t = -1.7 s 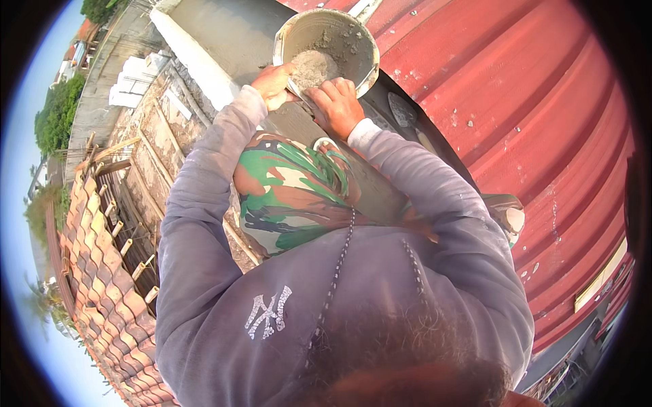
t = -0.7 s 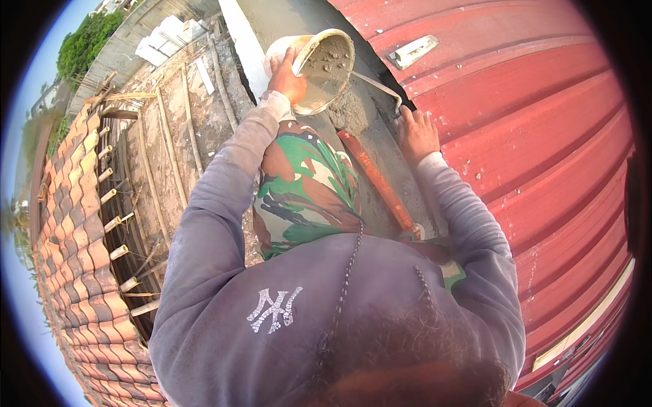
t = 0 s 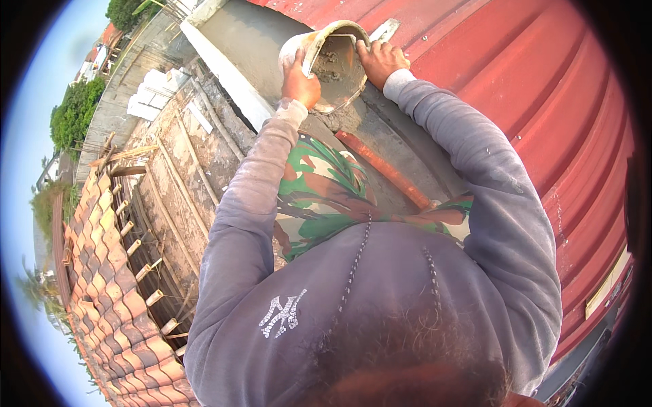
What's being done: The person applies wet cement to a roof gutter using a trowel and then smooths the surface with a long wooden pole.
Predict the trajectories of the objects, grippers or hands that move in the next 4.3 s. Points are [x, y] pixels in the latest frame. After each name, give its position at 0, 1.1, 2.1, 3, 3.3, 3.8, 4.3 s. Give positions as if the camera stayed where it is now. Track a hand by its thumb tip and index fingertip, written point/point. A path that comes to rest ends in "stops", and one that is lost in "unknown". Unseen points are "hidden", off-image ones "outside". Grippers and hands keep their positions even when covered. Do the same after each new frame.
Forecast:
cement-stained bucket with wire handle: [326, 66] [288, 78] [273, 82] [483, 68] [459, 47] [345, 42] [572, 93]
pointed metal trowel with pale handle: [341, 41] [318, 84] [407, 136] [576, 207] [571, 183] [524, 341] outside
left hand: [310, 74]/[299, 49] [263, 91]/[262, 84] [260, 95]/[254, 90] [466, 67]/[470, 67] [438, 29]/[440, 30] [339, 27]/[341, 36] [606, 92]/[594, 91]
right hand: [367, 57]/[365, 45] [348, 95]/[337, 110] [405, 158]/[413, 156] [553, 207]/[557, 210] [552, 175]/[556, 182] [493, 339]/[486, 345] outside

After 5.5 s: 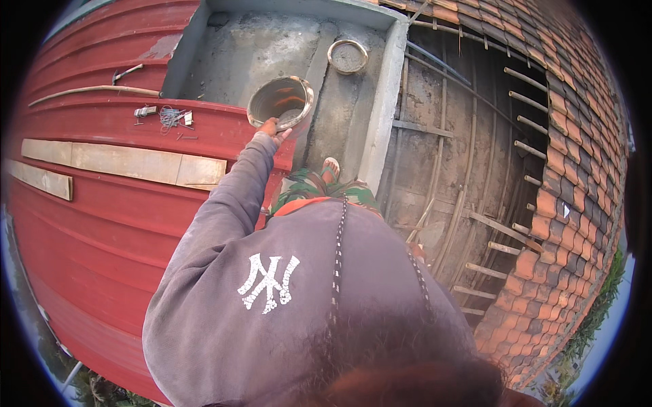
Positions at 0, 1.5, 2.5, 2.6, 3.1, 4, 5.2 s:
cement-stained bucket with wire handle: [280, 104] [278, 52] hidden hidden hidden hidden hidden
pointed metal trowel with pale handle: hidden [342, 44] [232, 30] [224, 62] [206, 217] [226, 394] [269, 391]
cement-stained bucket with wire handle: [347, 57] [351, 60] [264, 66] [261, 94] [250, 217] [252, 369] [284, 376]
left hand: [276, 119]/[279, 120] [369, 209]/[368, 227] [410, 203]/[404, 205] [403, 225]/[399, 226] [423, 300]/[424, 296] [372, 339]/[369, 335] [292, 377]/[297, 368]
right hand: [408, 244]/[411, 246] [358, 53]/[360, 55] [257, 45]/[258, 49] [242, 75]/[245, 75] [217, 222]/[221, 218] [232, 389]/[233, 386] [276, 390]/[277, 389]

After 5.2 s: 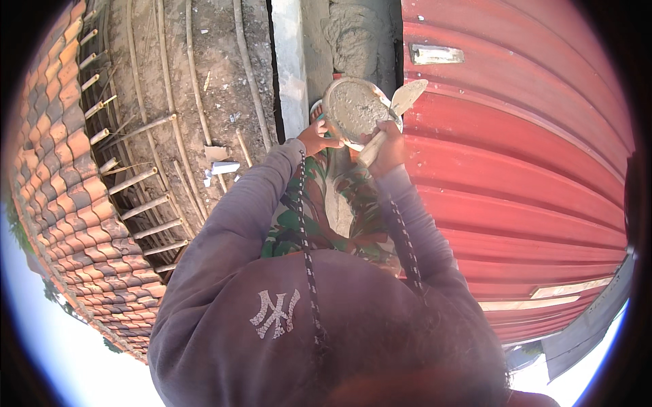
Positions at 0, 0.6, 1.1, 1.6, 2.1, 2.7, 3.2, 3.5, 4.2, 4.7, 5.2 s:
pointed metal trowel with pale handle: [402, 103] [362, 61] [375, 99] [355, 108] [353, 103] [398, 42] [398, 45] [410, 39] [406, 42] [384, 37] [390, 73]
cement-stained bucket with wire handle: [357, 112] [350, 84] [349, 85] [352, 89] [345, 89] stops
left hand: [340, 145]/[326, 123] [323, 92]/[312, 80] [329, 80]/[325, 77] [336, 93]/[334, 87] [327, 92]/[326, 86] stops
right hand: [382, 123]/[380, 126] [349, 75]/[345, 74] [380, 122]/[387, 114] [358, 116]/[362, 113] [361, 118]/[362, 114] [394, 59]/[403, 55] [398, 64]/[403, 59] [406, 50]/[408, 48] [404, 50]/[404, 53] [389, 47]/[387, 49] [388, 99]/[395, 94]

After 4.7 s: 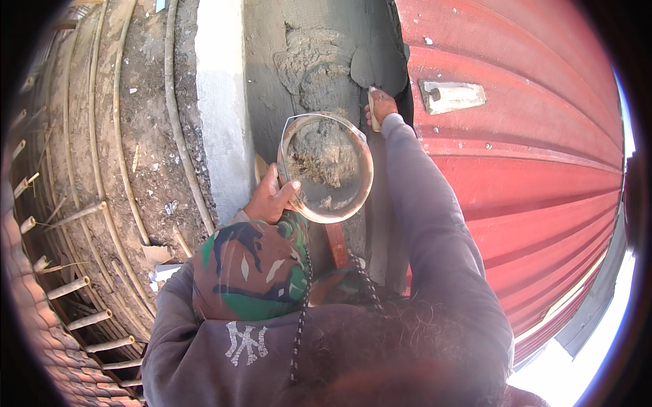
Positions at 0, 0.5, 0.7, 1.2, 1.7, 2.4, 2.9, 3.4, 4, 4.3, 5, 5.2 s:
pointed metal trowel with pale handle: [365, 75] [389, 131] [368, 170] [342, 187] [375, 56] [388, 62] [380, 157] [337, 201] [377, 145] [383, 126] [336, 206] [334, 207]
cement-stained bucket with wire handle: [325, 167] [326, 167] [324, 165] [327, 165] [328, 167] [325, 168] [325, 166] [333, 185] [319, 171] [321, 172] [333, 183] [332, 179]
left hand: [296, 182]/[295, 164] [299, 178]/[296, 162] [298, 175]/[295, 161] [298, 179]/[295, 163] [299, 183]/[297, 163] [298, 186]/[298, 163] [294, 172]/[294, 162] [308, 199]/[313, 176] [290, 188]/[289, 171] [292, 187]/[290, 171] [309, 196]/[312, 175] [306, 200]/[309, 178]
right hand: [374, 90]/[368, 93] [390, 173]/[397, 163] [382, 213]/[390, 197] [368, 208]/[360, 208] [384, 71]/[378, 77] [383, 73]/[384, 78] [392, 205]/[398, 188] [343, 219]/[345, 205] [390, 170]/[377, 173] [393, 146]/[382, 149] [356, 215]/[362, 211] [343, 220]/[341, 218]

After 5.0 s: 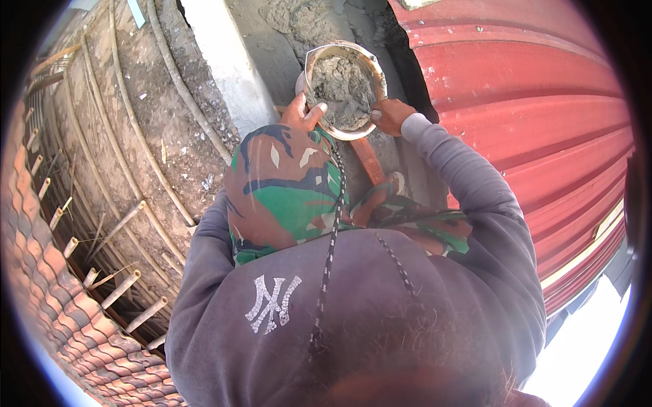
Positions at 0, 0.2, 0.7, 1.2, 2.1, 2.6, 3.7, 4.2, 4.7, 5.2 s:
pointed metal trowel with pale handle: [354, 114] [352, 115] [382, 57] [390, 81] [385, 44] [378, 73] [384, 39] [386, 22] [399, 80] [351, 33]
cement-stained bucket with wire handle: [342, 90] [341, 87] [329, 86] [330, 85] [330, 86] [343, 88] [333, 84] stops
left hand: [323, 105]/[321, 89] [321, 109]/[319, 92] [307, 107]/[303, 93] [308, 105]/[306, 91] [308, 101]/[306, 92] [319, 103]/[314, 84] [310, 100]/[302, 94] stops
right hand: [374, 117]/[380, 115] [362, 123]/[362, 126] [401, 79]/[391, 87] [391, 102]/[393, 105] [386, 65]/[394, 57] [394, 103]/[398, 93] [393, 54]/[386, 61] [386, 29]/[384, 39] [400, 91]/[393, 100] [361, 42]/[361, 53]

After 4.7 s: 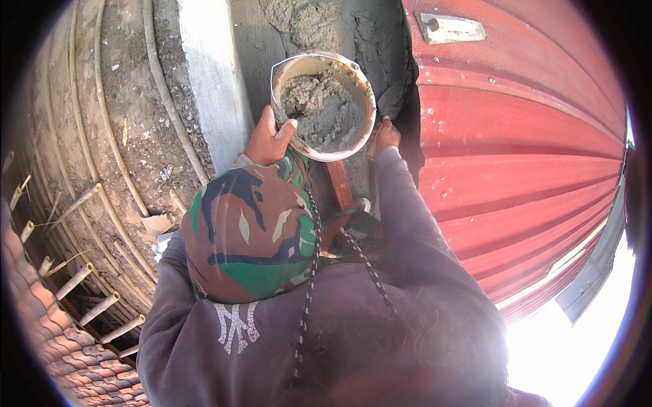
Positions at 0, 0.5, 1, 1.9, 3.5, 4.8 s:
pointed metal trowel with pale handle: [389, 105] [352, 44] [381, 118] [350, 79] [364, 89] [356, 116]
cement-stained bucket with wire handle: [323, 106] [321, 106] [318, 96] [308, 85] [309, 75] [326, 55]
left hand: [293, 123]/[290, 104] [290, 122]/[285, 105] [292, 109]/[294, 113] [285, 105]/[279, 66] [278, 88]/[278, 46] [293, 38]/[296, 33]
right hand: [388, 118]/[377, 124] [361, 57]/[357, 68] [371, 143]/[380, 139] [358, 114]/[364, 105] [370, 135]/[377, 118] [368, 148]/[358, 143]

